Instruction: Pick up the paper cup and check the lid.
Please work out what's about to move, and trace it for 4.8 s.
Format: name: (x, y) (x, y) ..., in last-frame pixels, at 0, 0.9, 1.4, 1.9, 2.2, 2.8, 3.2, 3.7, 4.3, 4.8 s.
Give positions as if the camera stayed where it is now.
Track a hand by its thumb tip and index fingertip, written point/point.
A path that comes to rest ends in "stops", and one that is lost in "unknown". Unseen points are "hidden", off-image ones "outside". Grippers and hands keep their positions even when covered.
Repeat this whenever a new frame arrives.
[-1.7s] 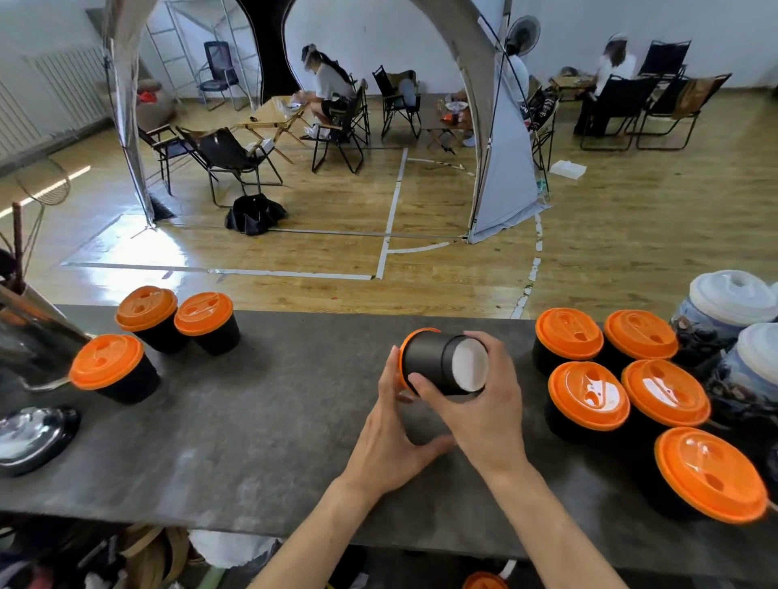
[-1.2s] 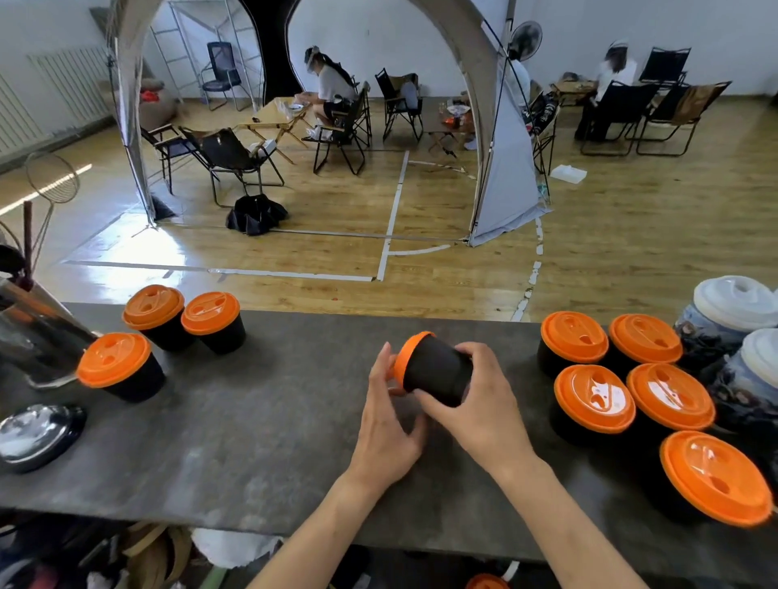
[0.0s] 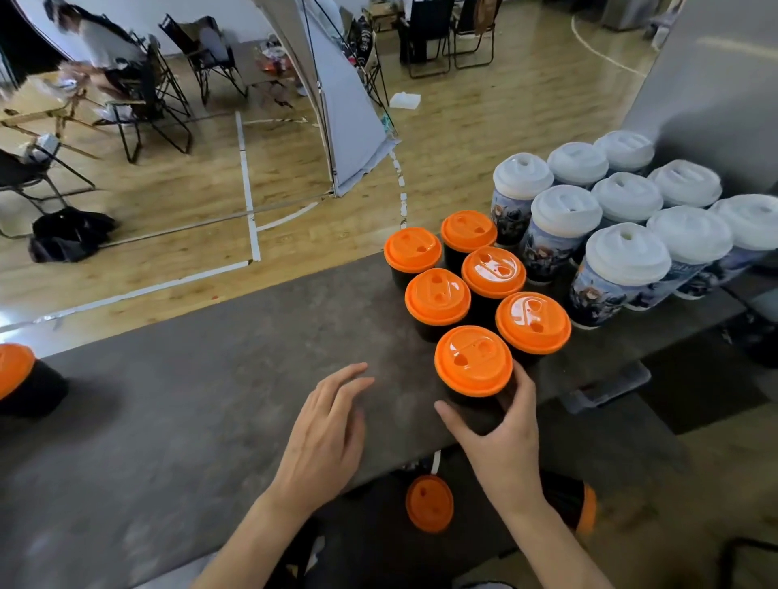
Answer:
black paper cup with orange lid: (24, 381) (24, 381) (24, 381) (142, 376) (173, 382) (184, 386) (181, 376) (182, 363) (185, 376) (182, 381)
left hand: (359, 411)/(371, 383) (183, 473)/(188, 444) (23, 399)/outside (126, 384)/(100, 334) (135, 397)/(135, 359) (153, 397)/(149, 363) (94, 383)/(154, 366) (138, 386)/(138, 354) (123, 385)/(145, 359) (100, 385)/(149, 375)
right hand: (437, 412)/(500, 357) (228, 462)/(260, 416) (88, 437)/(123, 378) (109, 423)/(142, 351) (131, 428)/(165, 364) (158, 430)/(177, 367) (145, 427)/(184, 363) (163, 390)/(187, 358) (153, 420)/(170, 371) (152, 424)/(173, 367)

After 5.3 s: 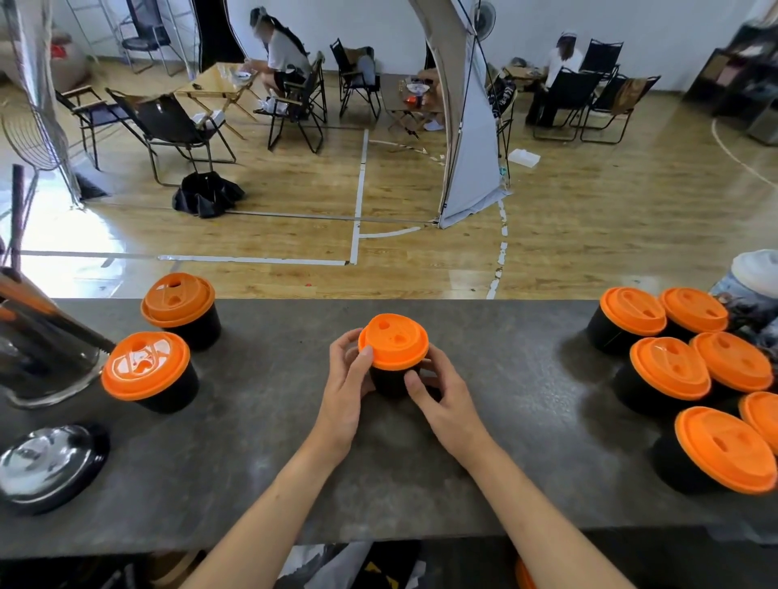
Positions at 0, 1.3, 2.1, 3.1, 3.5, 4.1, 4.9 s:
left hand: (375, 348)/(370, 334) (382, 352)/(381, 333) (377, 347)/(373, 335) (384, 348)/(381, 330) (384, 351)/(380, 333) (392, 357)/(373, 327) (385, 359)/(371, 330)
right hand: (401, 374)/(409, 342) (398, 375)/(412, 348) (381, 393)/(413, 339) (377, 397)/(405, 352) (378, 396)/(409, 349) (379, 393)/(411, 341) (402, 372)/(404, 350)

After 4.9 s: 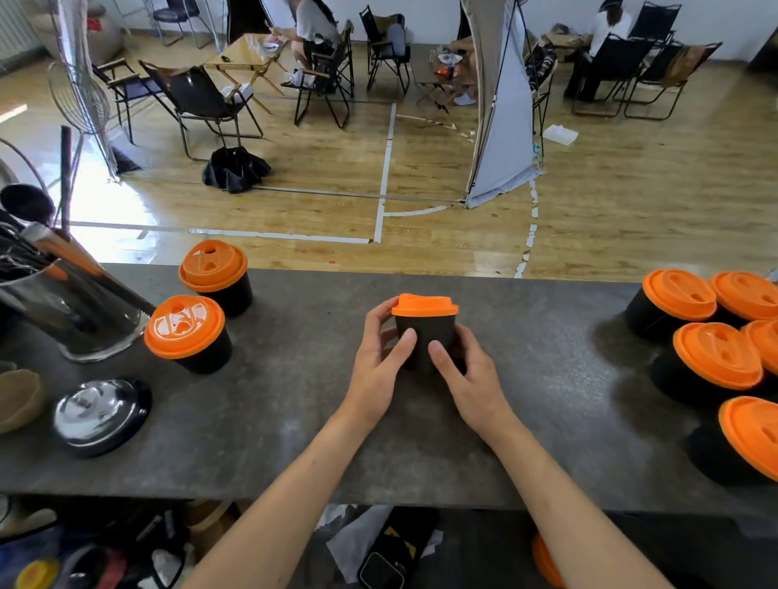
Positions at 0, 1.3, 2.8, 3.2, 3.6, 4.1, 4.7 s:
black paper cup with orange lid: (424, 330) (445, 339) (488, 296) (518, 343) (575, 316) (595, 300) (602, 303)
left hand: (415, 332)/(401, 303) (442, 376)/(415, 310) (416, 356)/(411, 327) (483, 326)/(463, 324) (615, 348)/(567, 288) (626, 329)/(585, 279) (454, 352)/(423, 315)
right hand: (431, 345)/(434, 324) (449, 345)/(445, 327) (471, 322)/(519, 260) (504, 381)/(555, 347) (591, 378)/(635, 348) (609, 385)/(629, 351) (509, 378)/(515, 346)

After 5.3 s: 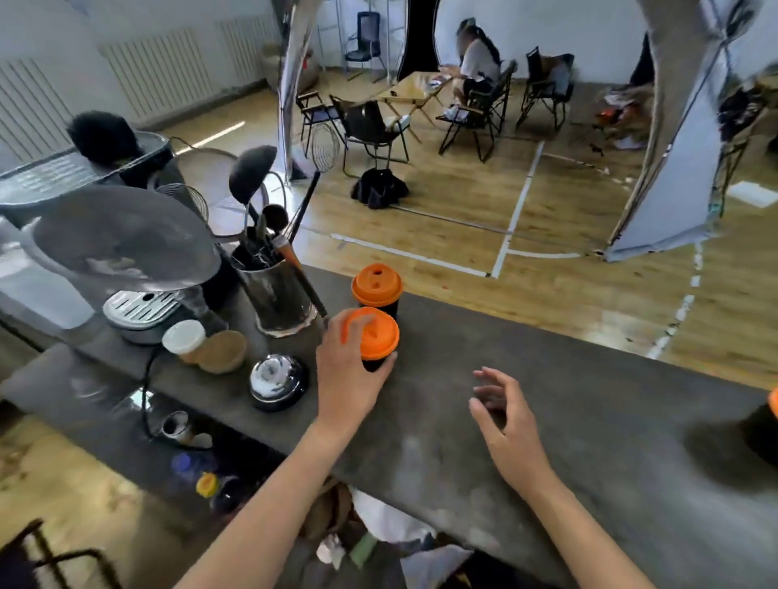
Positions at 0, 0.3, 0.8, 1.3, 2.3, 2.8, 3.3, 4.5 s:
black paper cup with orange lid and white lettering: (371, 339) (513, 376) (643, 433) (645, 432) (647, 442) (646, 435) (648, 433) (643, 424)
left hand: (394, 356)/(372, 318) (535, 403)/(507, 340) (661, 489)/(626, 374) (637, 474)/(628, 390) (661, 482)/(646, 392) (649, 467)/(649, 388) (650, 474)/(647, 397) (644, 463)/(632, 381)
right hand: (472, 399)/(477, 373) (537, 383)/(531, 371) (699, 426)/(664, 414) (686, 437)/(689, 404) (661, 450)/(688, 418) (663, 446)/(684, 415) (671, 440)/(679, 410) (671, 443)/(662, 422)

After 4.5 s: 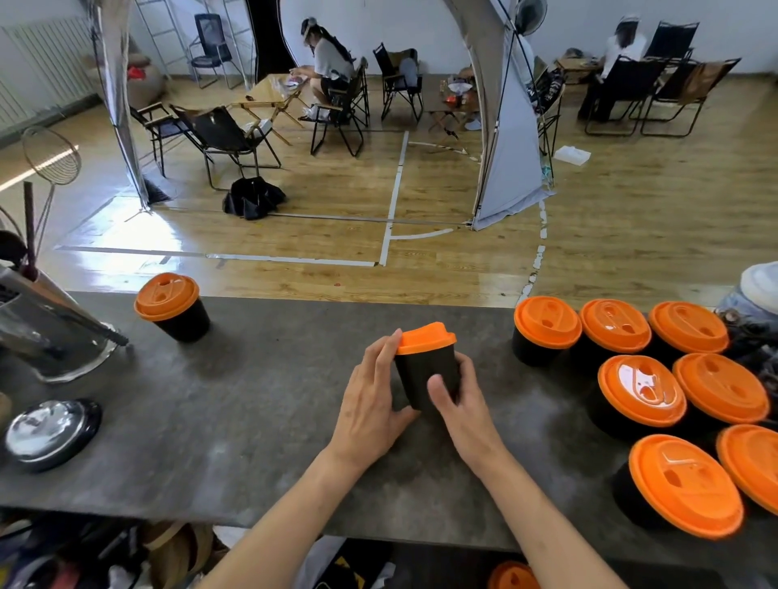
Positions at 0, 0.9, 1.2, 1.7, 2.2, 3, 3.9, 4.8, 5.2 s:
black paper cup with orange lid and white lettering: (428, 364) (429, 370) (428, 370) (429, 369) (429, 369) (425, 367) (446, 342) (458, 371) (505, 397)
left hand: (424, 398)/(396, 329) (427, 402)/(401, 331) (427, 401)/(398, 328) (429, 403)/(401, 328) (429, 403)/(399, 329) (422, 401)/(396, 330) (432, 394)/(400, 336) (420, 382)/(417, 349) (524, 427)/(488, 355)
right hand: (420, 374)/(432, 358) (425, 371)/(428, 352) (434, 369)/(429, 356) (415, 378)/(439, 355) (432, 373)/(429, 365) (426, 373)/(422, 353) (421, 362)/(475, 325) (435, 408)/(485, 363) (487, 445)/(525, 402)

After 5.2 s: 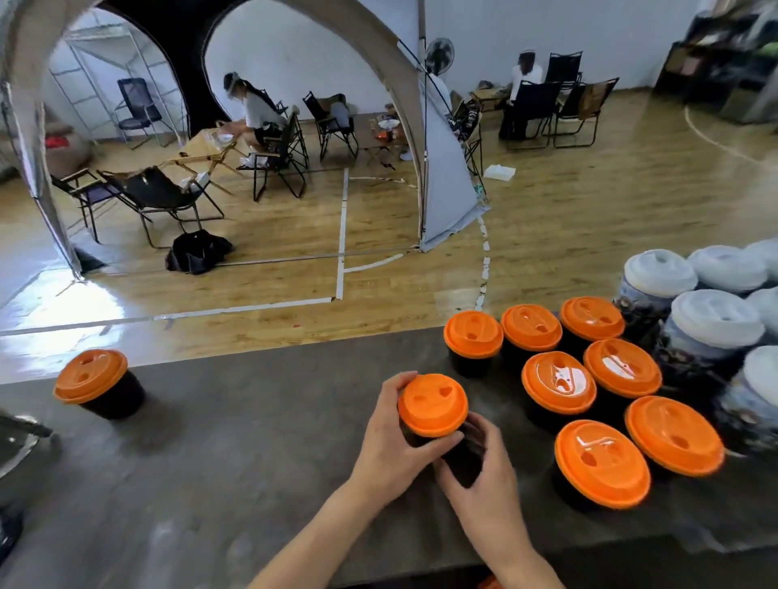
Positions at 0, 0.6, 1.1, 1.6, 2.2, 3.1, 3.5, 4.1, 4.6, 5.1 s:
black paper cup with orange lid and white lettering: (434, 414) (483, 394) (477, 393) stops
glossy black cup with orange lid: (101, 384) (101, 384) (101, 384) (101, 384) (306, 399) (352, 413) stops
left hand: (459, 439)/(419, 376) (501, 427)/(458, 361) (328, 438)/(315, 412) (142, 388)/(72, 360) (326, 419)/(299, 365) (363, 457)/(314, 378) (365, 457)/(321, 384) (363, 452)/(320, 377) stops
right hand: (431, 464)/(458, 414) (484, 479)/(494, 444) (376, 466)/(367, 444) (265, 437)/(262, 417) (308, 385)/(299, 380) (337, 412)/(361, 372) (344, 412)/(360, 379) (349, 406)/(365, 378) (343, 413)/(362, 377) (336, 420)/(366, 373)

